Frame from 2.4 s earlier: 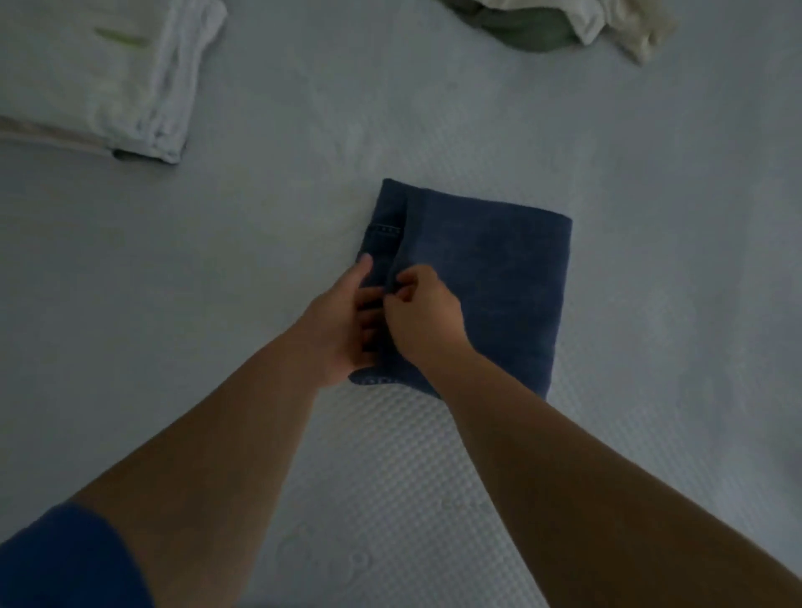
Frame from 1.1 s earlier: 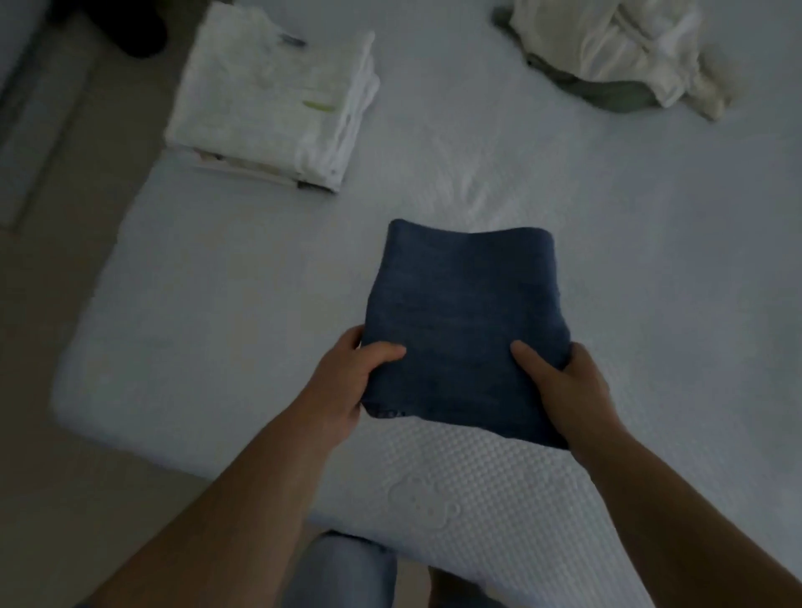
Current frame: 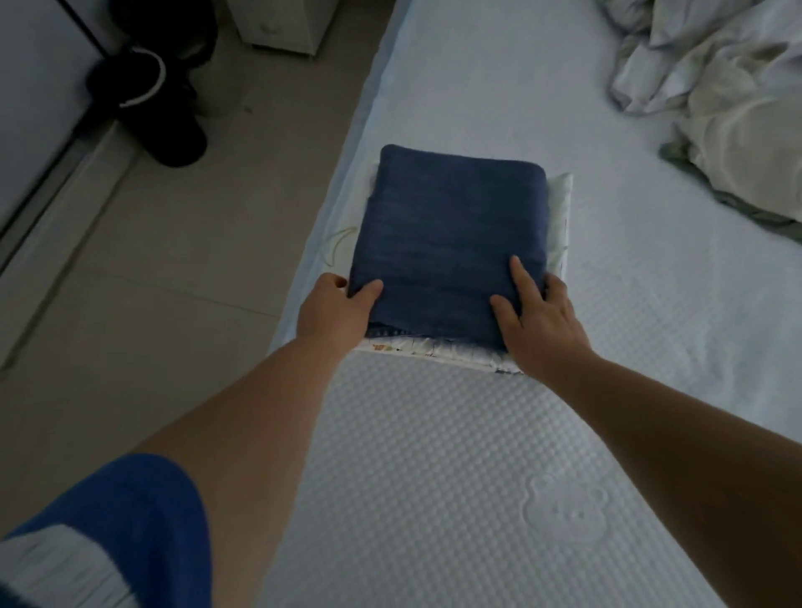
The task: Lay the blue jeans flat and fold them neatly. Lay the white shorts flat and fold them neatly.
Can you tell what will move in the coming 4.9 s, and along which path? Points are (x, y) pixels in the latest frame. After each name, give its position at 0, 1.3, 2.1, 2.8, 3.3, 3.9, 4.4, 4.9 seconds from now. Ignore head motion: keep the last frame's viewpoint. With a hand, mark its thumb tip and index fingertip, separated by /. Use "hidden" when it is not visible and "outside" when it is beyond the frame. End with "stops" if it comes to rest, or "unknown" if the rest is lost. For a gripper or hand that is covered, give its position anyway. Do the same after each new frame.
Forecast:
blue jeans: (454, 246) (419, 205) stops
white shorts: (749, 144) (762, 154) (752, 364) (701, 467) outside outside outside outside
green garment: (746, 207) (668, 191) outside outside stops
left hand: (376, 276)/(349, 281) (691, 357)/(664, 324) outside/(793, 415) outside outside unknown
right hand: (492, 292)/(513, 253) (770, 206)/(800, 171) outside (751, 599)/(718, 505) outside unknown

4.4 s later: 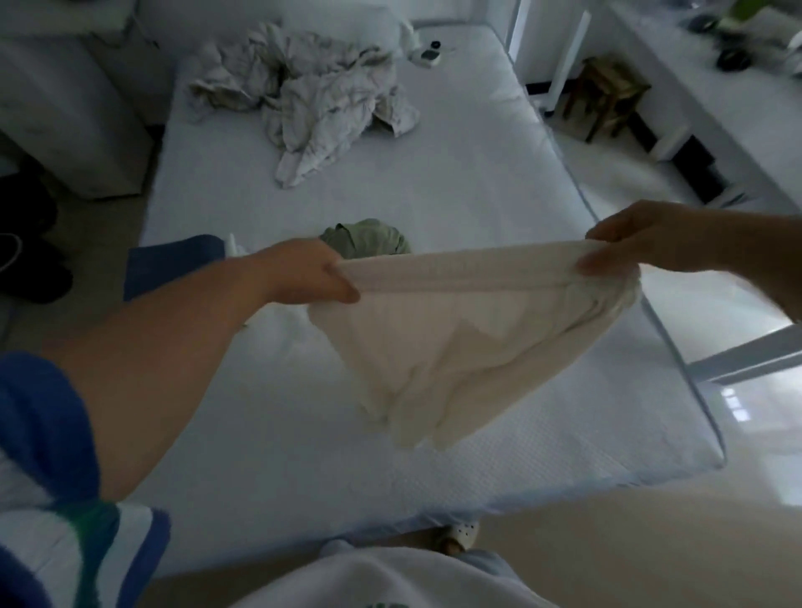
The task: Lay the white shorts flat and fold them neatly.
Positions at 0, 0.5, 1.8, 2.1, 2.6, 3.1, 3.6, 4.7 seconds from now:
white shorts: (464, 332) (493, 302) (395, 319) (420, 309) (511, 307) (690, 213) (600, 271) (366, 375)
left hand: (361, 298)/(336, 298) (385, 213)/(353, 227) (298, 256)/(255, 259) (339, 227)/(302, 224) (452, 235)/(443, 227) (649, 114)/(621, 122) (497, 256)/(504, 240) (290, 448)/(297, 434)
right hand: (573, 263)/(571, 276) (616, 190)/(597, 171) (490, 208)/(517, 221) (554, 213)/(566, 214) (640, 251)/(650, 242) outside (623, 339)/(621, 335) (362, 476)/(363, 462)

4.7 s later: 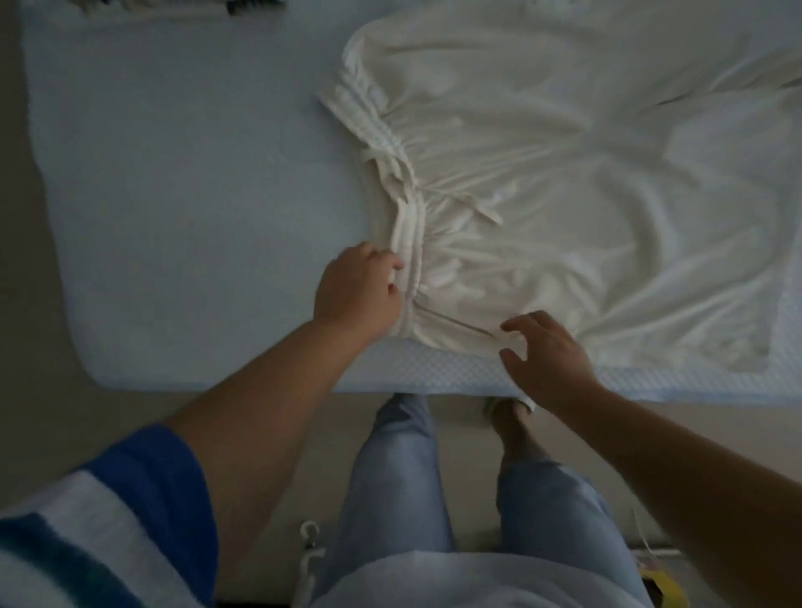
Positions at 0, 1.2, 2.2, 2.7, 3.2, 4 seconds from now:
white shorts: (564, 176) (593, 270) (564, 241) (612, 166) (575, 101) (593, 88)
left hand: (392, 288)/(401, 261) (451, 336)/(443, 325) (399, 375)/(398, 374) (391, 196)/(390, 193) (363, 49)/(358, 54) outside
right hand: (504, 348)/(503, 323) (679, 366)/(680, 360) (734, 417)/(708, 407) outside outside outside

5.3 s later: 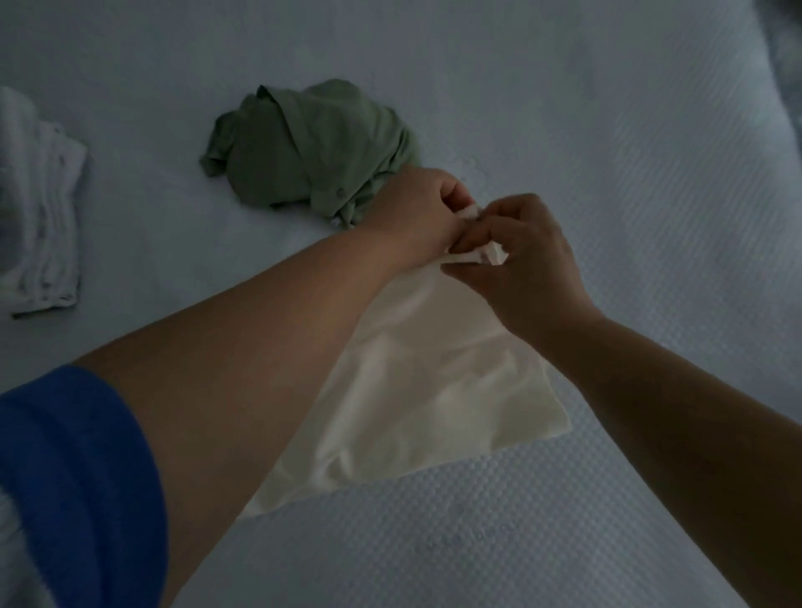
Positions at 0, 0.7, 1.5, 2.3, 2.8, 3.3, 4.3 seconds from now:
white shorts: (420, 376) (370, 374) (315, 392) outside outside (324, 508) (335, 384)
left hand: (480, 222)/(475, 214) (329, 285)/(313, 271) (190, 382)/(162, 351) outside outside (110, 392)/(108, 393) (299, 365)/(293, 317)
right hand: (439, 266)/(448, 253) (460, 227)/(447, 189) (470, 224)/(468, 211) outside outside (503, 361)/(502, 352) (396, 311)/(405, 273)

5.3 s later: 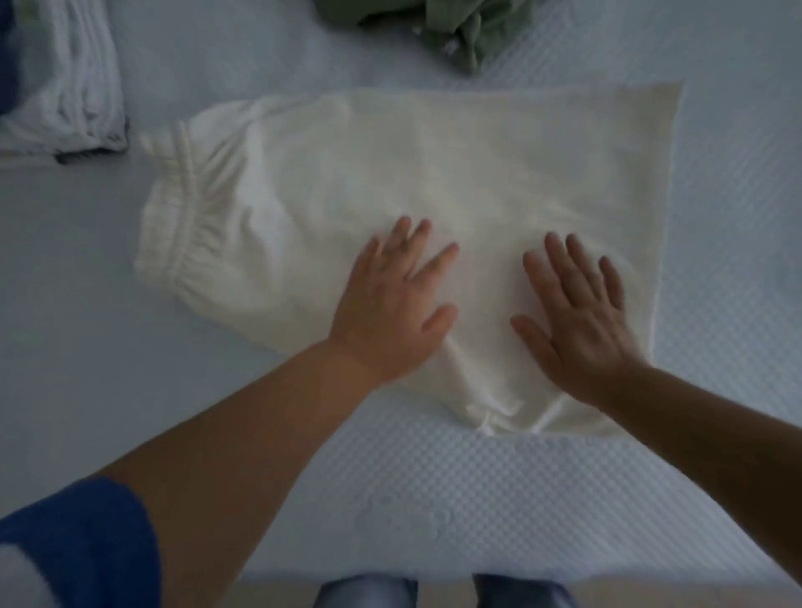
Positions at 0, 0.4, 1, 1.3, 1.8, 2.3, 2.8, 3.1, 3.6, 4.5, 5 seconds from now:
white shorts: (426, 238) (435, 266) (443, 304) (451, 307) (446, 291) (442, 287) (437, 289) (434, 275) (434, 263) (410, 211) (420, 216)
left hand: (449, 300)/(446, 240) (468, 408)/(449, 336) (464, 420)/(469, 400) (459, 444)/(472, 455) (467, 424)/(460, 424) (469, 436)/(472, 370) (445, 436)/(434, 409) (457, 441)/(450, 390) (465, 401)/(447, 402) (506, 219)/(465, 226) (531, 264)/(529, 230)
right hand: (514, 309)/(527, 248) (620, 405)/(665, 369) (613, 419)/(626, 432) (632, 418)/(647, 419) (620, 443)/(627, 432) (587, 455)/(584, 397) (604, 442)/(595, 416) (635, 416)/(618, 405) (599, 428)/(602, 403) (638, 216)/(642, 211) (604, 249)/(631, 200)

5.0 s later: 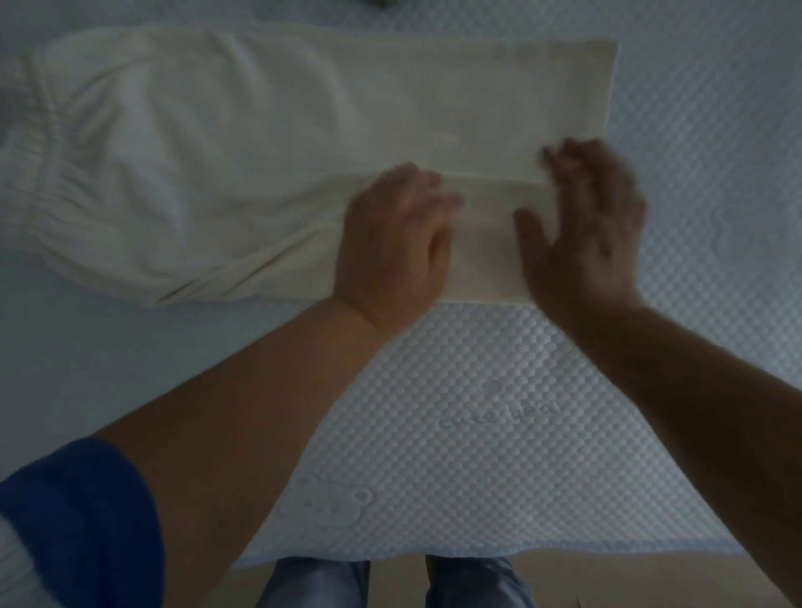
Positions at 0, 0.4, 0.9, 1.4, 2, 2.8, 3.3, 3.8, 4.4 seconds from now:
white shorts: (320, 167) (316, 166) (323, 171) (229, 161) (205, 159) (207, 150) (199, 159) (217, 168) (196, 170)
left hand: (445, 223)/(445, 186) (407, 268)/(374, 172) (439, 260)/(441, 196) (323, 71)/(389, 143) (294, 151)/(273, 87) (400, 186)/(398, 103) (338, 159)/(325, 73) (274, 215)/(250, 142) (32, 175)/(76, 168)
right hand: (522, 205)/(553, 151) (497, 269)/(552, 184) (536, 185)/(557, 177) (313, 154)/(359, 111) (325, 248)/(367, 177) (321, 330)/(337, 254) (310, 322)/(332, 243) (267, 319)/(279, 237) (217, 293)/(248, 215)

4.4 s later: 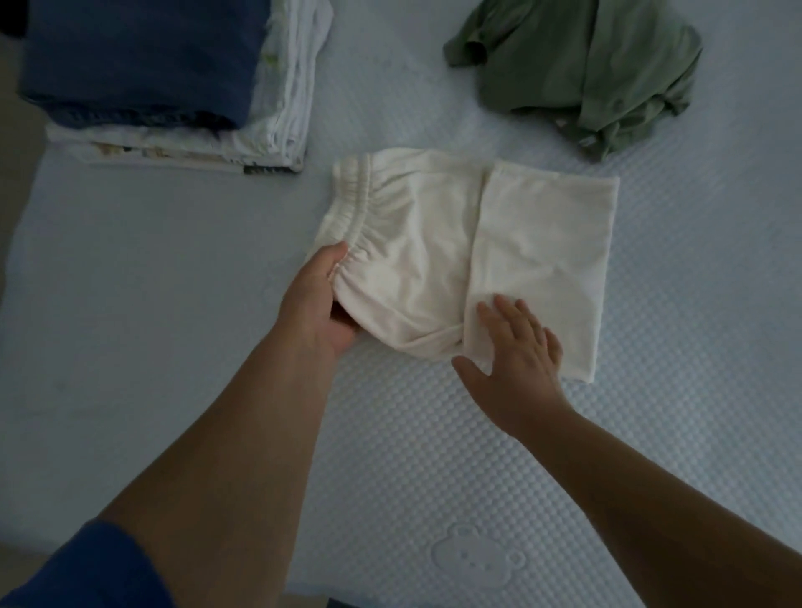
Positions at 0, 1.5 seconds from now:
white shorts: (466, 259) (355, 236)
left hand: (360, 246)/(371, 241) (307, 245)/(323, 265)
right hand: (454, 351)/(482, 294) (311, 273)/(318, 237)

